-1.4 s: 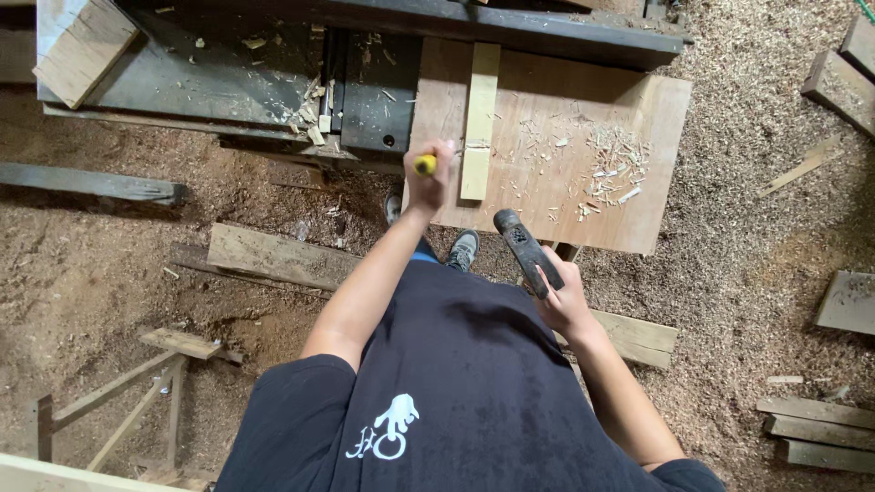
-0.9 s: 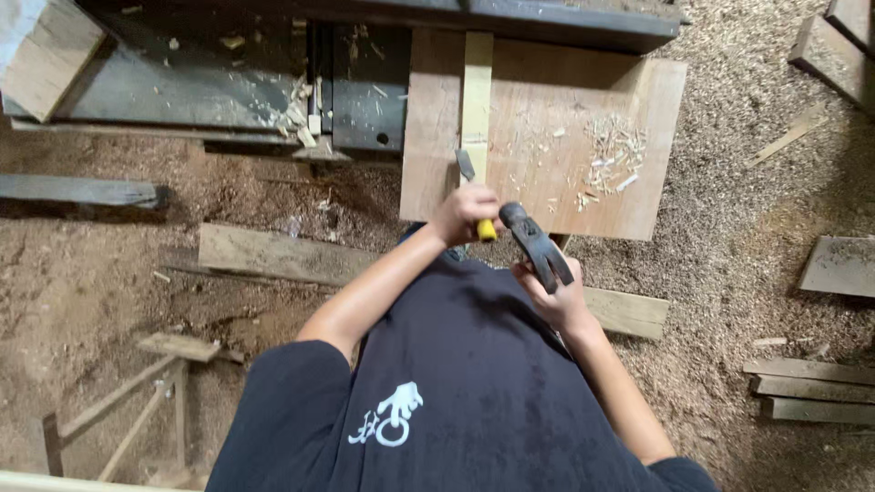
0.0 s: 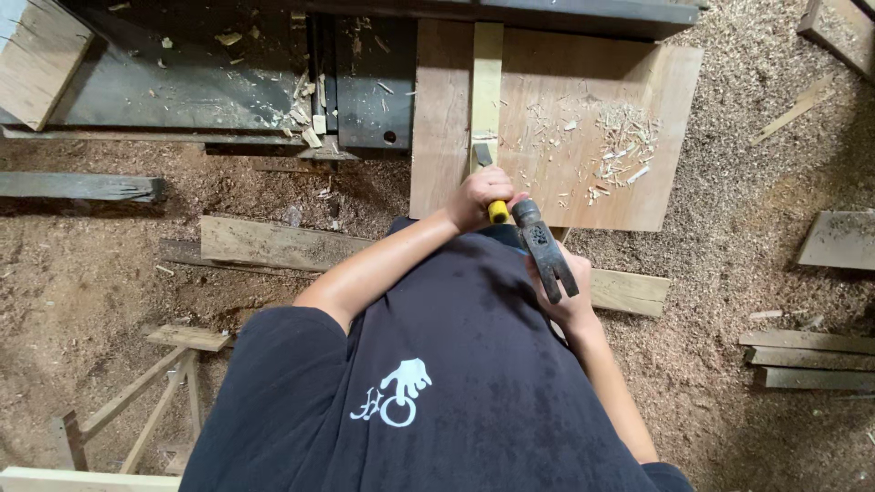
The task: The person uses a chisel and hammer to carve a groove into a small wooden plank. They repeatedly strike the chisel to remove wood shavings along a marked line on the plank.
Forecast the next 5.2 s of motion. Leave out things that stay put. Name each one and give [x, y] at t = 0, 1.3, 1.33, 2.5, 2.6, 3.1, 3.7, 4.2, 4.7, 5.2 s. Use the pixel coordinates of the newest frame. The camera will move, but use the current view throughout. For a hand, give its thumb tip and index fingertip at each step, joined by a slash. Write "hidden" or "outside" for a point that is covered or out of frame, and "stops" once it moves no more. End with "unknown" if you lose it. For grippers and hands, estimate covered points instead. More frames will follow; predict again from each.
chisel with yellow handle: [491, 183] [491, 192] [491, 192] [487, 191] [488, 187] [488, 188] [505, 199] [504, 190] [506, 188] [501, 199]
steel claw hammer: [543, 250] [557, 251] [557, 251] [550, 289] [535, 288] [535, 266] [553, 265] [562, 287] [539, 264] [554, 266]
left hand: [524, 198]/[502, 204] [523, 210]/[502, 213] [524, 209]/[502, 213] [518, 199]/[495, 210] [518, 198]/[495, 209] [518, 200]/[495, 209] [520, 233]/[525, 227] [538, 207]/[513, 213] [539, 203]/[516, 212] [523, 238]/[512, 233]
right hand: [528, 254]/[533, 247] [530, 255]/[534, 255] [530, 256]/[534, 255] [534, 278]/[536, 271] [527, 287]/[527, 281] [532, 277]/[527, 262] [547, 276]/[545, 282] [546, 279]/[542, 271] [539, 279]/[535, 265] [550, 275]/[547, 266]

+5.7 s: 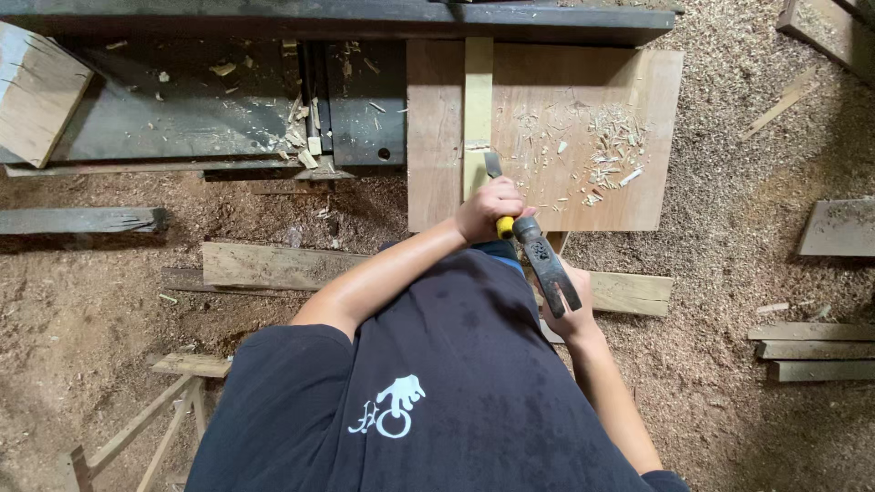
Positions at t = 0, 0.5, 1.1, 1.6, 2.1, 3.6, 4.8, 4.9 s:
steel claw hammer: [545, 265] [544, 265] [543, 267] [533, 260] [538, 270] [540, 282] [515, 271] [524, 287]
right hand: [541, 276]/[537, 269] [539, 278]/[536, 278] [534, 279]/[530, 272] [532, 276]/[529, 272] [532, 280]/[528, 281] [532, 278]/[525, 258] [512, 288]/[523, 284] [515, 293]/[518, 287]

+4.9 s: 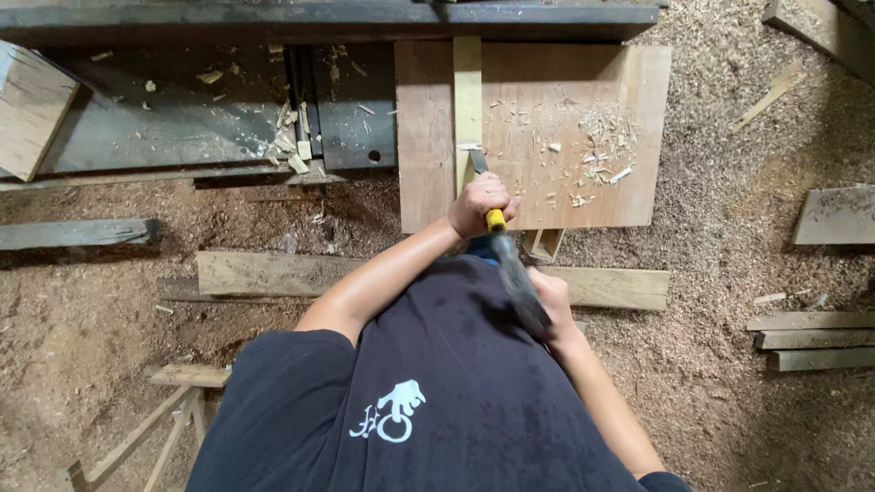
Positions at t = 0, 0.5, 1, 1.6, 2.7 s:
chisel with yellow handle: [487, 191] [478, 194] [458, 193] [456, 173] [460, 182]
steel claw hammer: [520, 284] [522, 292] [509, 301] [515, 275] [512, 287]
left hand: [517, 201]/[497, 210] [508, 204]/[487, 215] [484, 194]/[464, 209] [487, 201]/[467, 208] [488, 187]/[470, 199]
right hand: [510, 291]/[514, 285] [508, 291]/[512, 283] [489, 265]/[497, 265] [510, 287]/[502, 269] [499, 287]/[497, 279]

